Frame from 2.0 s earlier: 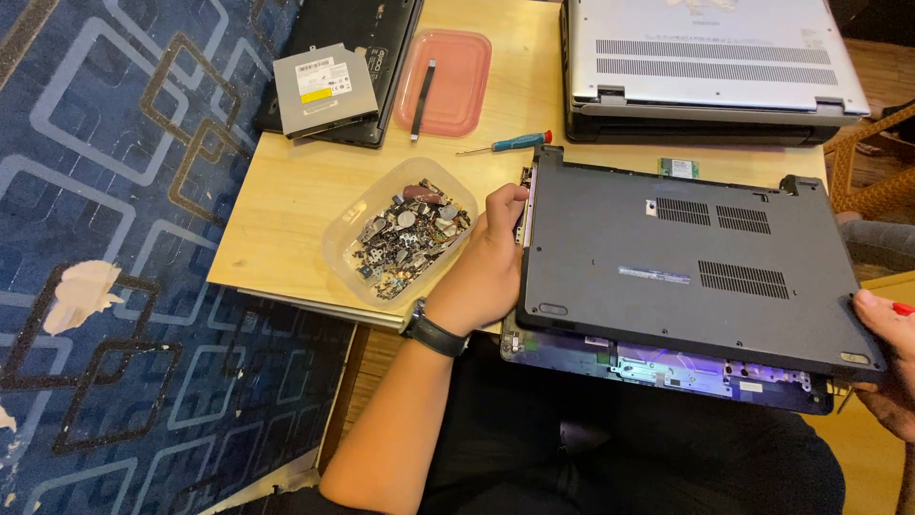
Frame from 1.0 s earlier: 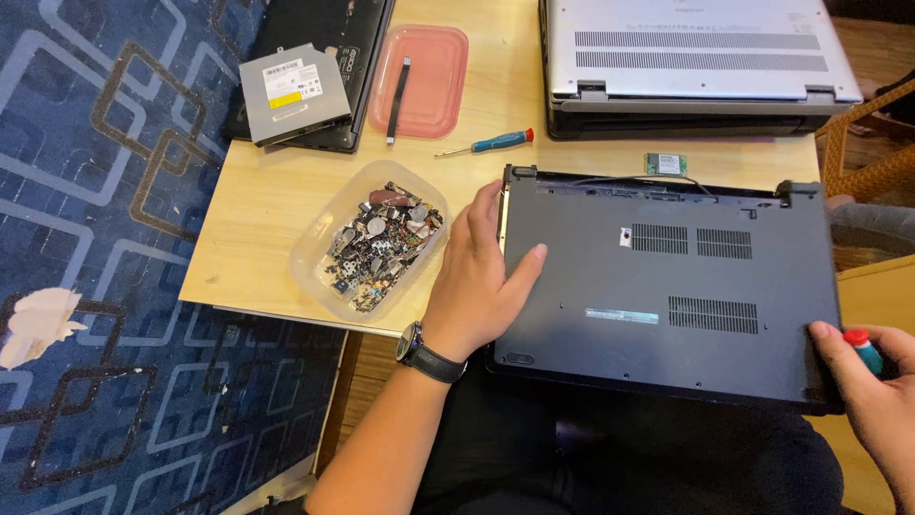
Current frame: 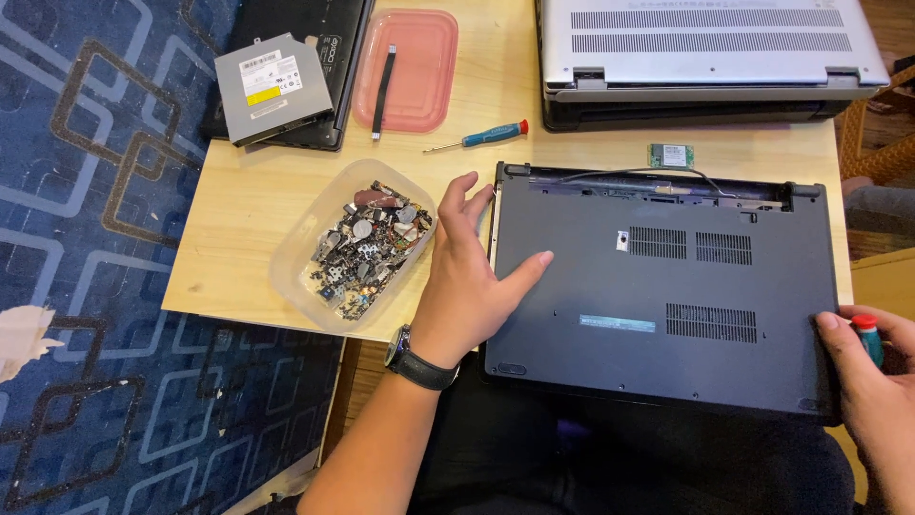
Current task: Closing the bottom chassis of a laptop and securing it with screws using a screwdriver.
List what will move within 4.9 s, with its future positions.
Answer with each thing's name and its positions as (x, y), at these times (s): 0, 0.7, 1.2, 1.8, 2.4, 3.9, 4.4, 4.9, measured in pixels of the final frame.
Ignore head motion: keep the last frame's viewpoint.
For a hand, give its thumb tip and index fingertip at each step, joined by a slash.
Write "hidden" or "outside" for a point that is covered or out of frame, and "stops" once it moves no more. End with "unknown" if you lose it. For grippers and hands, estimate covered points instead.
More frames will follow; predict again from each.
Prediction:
black laptop with vented bottom cover: (661, 290) (660, 285) (654, 281) (651, 285) (655, 286) (685, 284) stops
teal screwdriver with red cap: (868, 338) (859, 311) (847, 306) (677, 181) (699, 197) hidden hidden outside
left hand: (544, 258)/(478, 181) (544, 260)/(520, 195) (555, 274)/(526, 198) (555, 277)/(526, 202) (557, 275)/(527, 203) (566, 276)/(535, 199) (573, 275)/(537, 196) (561, 275)/(528, 202)
right hand: (827, 319)/(838, 314) (806, 291)/(834, 274) (793, 282)/(824, 275) (696, 189)/(663, 163) (727, 211)/(687, 189) unknown

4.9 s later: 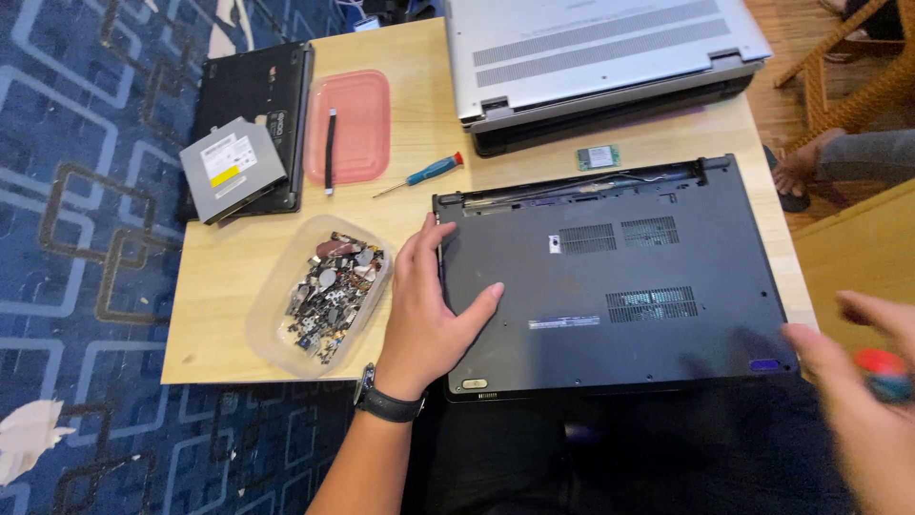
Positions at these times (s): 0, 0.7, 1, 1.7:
teal screwdriver with red cap: (882, 373) (795, 364) (808, 370) (805, 392)
left hand: (496, 290)/(456, 229) (487, 287)/(457, 229) (489, 285)/(458, 232) (507, 388)/(459, 299)
right hand: (802, 329)/(841, 296) (749, 342)/(791, 319) (769, 374)/(786, 322) (761, 374)/(777, 352)

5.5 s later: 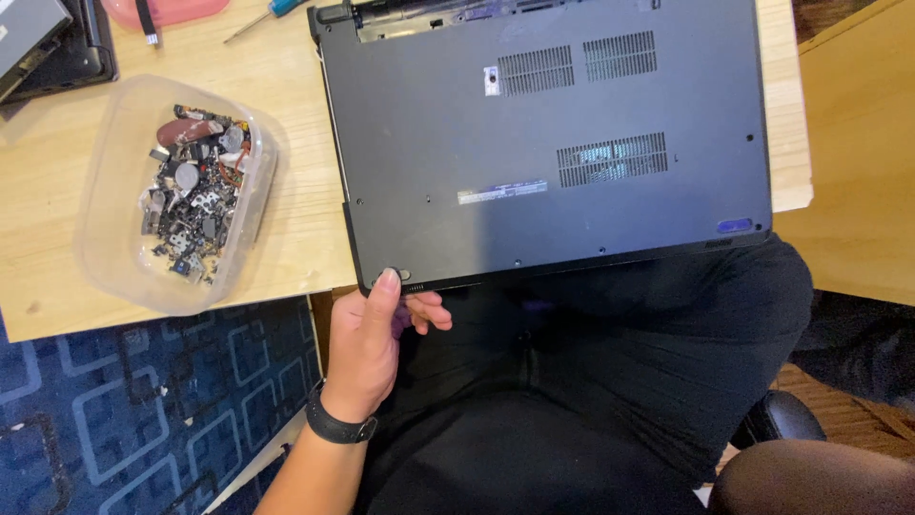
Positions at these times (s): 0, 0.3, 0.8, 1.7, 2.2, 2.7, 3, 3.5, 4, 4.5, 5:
black laptop with vented bottom cover: (550, 132) (538, 132) (535, 140) (532, 131) (535, 142) (550, 190) (553, 189) (563, 187) stops
teal screwdriver with red cap: hidden (802, 238) (800, 238) (807, 245) (791, 262) (800, 289) (800, 268) outside hidden hidden hidden
left hand: (388, 275)/(435, 305) (388, 276)/(435, 320) (390, 271)/(431, 315) (415, 274)/(441, 304) (375, 276)/(431, 297) (388, 294)/(417, 300) (385, 295)/(364, 341) (484, 235)/(384, 89) (468, 239)/(377, 90) (478, 240)/(377, 89) (484, 237)/(374, 87)

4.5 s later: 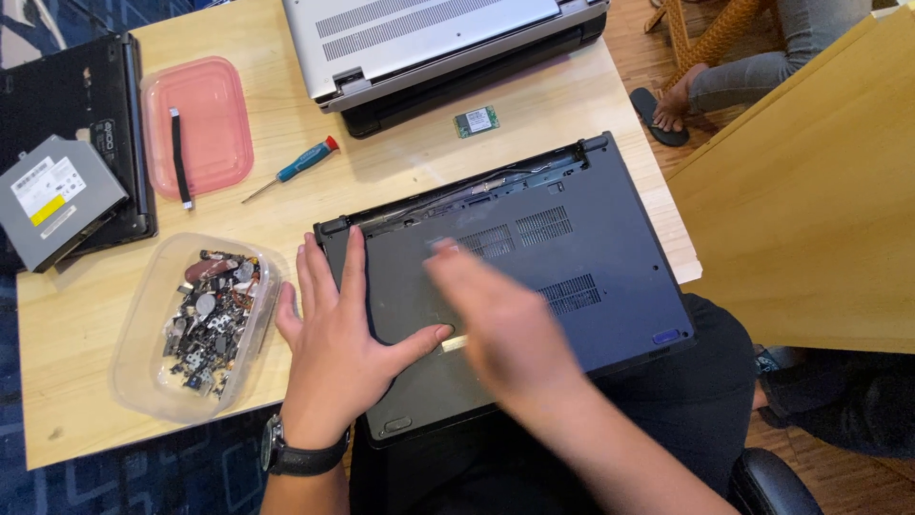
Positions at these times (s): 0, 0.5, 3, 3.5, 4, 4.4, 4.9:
left hand: (441, 332)/(354, 227) (444, 329)/(351, 227) (443, 329)/(330, 235) (444, 327)/(331, 232) (438, 323)/(347, 231) (338, 411)/(317, 413) (392, 421)/(399, 402)
right hand: (493, 318)/(440, 258) (611, 227)/(580, 186) unknown

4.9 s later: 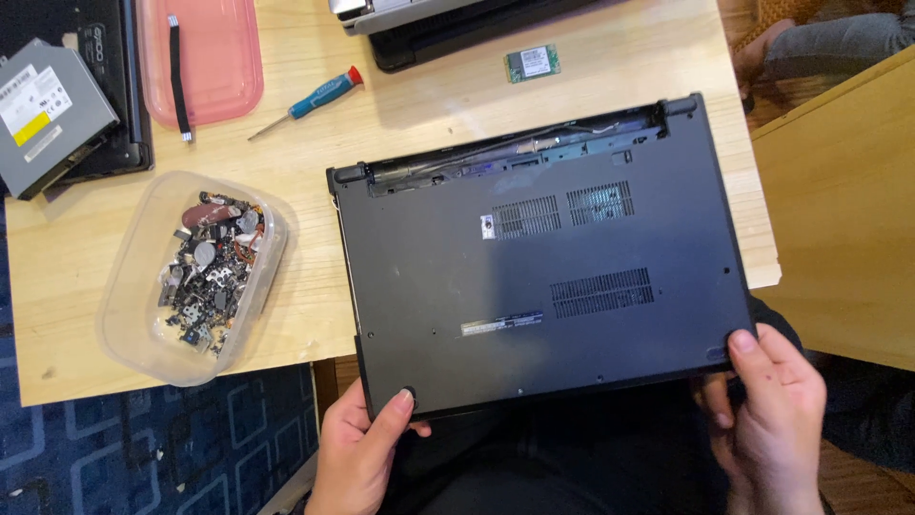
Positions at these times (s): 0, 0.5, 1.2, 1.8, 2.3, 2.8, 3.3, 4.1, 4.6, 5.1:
black laptop with vented bottom cover: (540, 259) (539, 279) (540, 276) (536, 274) (533, 272) (536, 270) (536, 274) (546, 312) (568, 332) (567, 335)
teal screwdriver with red cap: hidden (754, 397) (730, 402) (585, 427) (629, 415) (675, 403) (713, 392) (755, 374) (779, 365) hidden
left hand: (405, 400)/(414, 379) (422, 419)/(416, 378) (442, 421)/(434, 388) (513, 419)/(534, 433) (520, 398)/(525, 436) (394, 400)/(414, 392) (331, 398)/(401, 372) (386, 389)/(410, 359) (330, 360)/(352, 392) (333, 348)/(345, 334)
right hand: (737, 336)/(729, 365) (715, 350)/(702, 337) (685, 369)/(704, 355) (603, 420)/(573, 399) (580, 378)/(578, 383) (713, 367)/(680, 356) (801, 360)/(717, 358) (733, 342)/(709, 321) (743, 343)/(734, 333) (747, 342)/(738, 335)

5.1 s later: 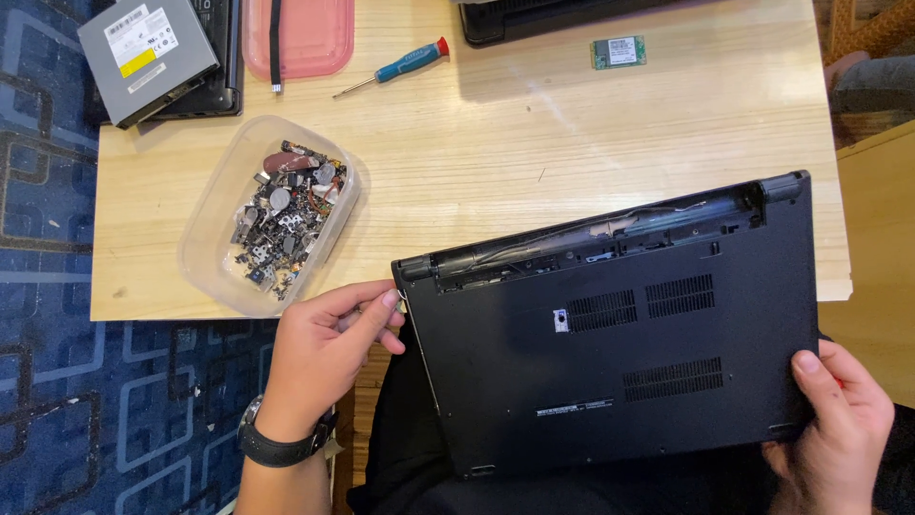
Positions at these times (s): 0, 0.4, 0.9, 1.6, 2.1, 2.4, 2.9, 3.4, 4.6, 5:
left hand: (391, 302)/(401, 292) (396, 292)/(408, 296) (402, 294)/(406, 258) (402, 299)/(410, 255) (401, 300)/(406, 254) (398, 302)/(405, 255) (398, 303)/(408, 257) stops

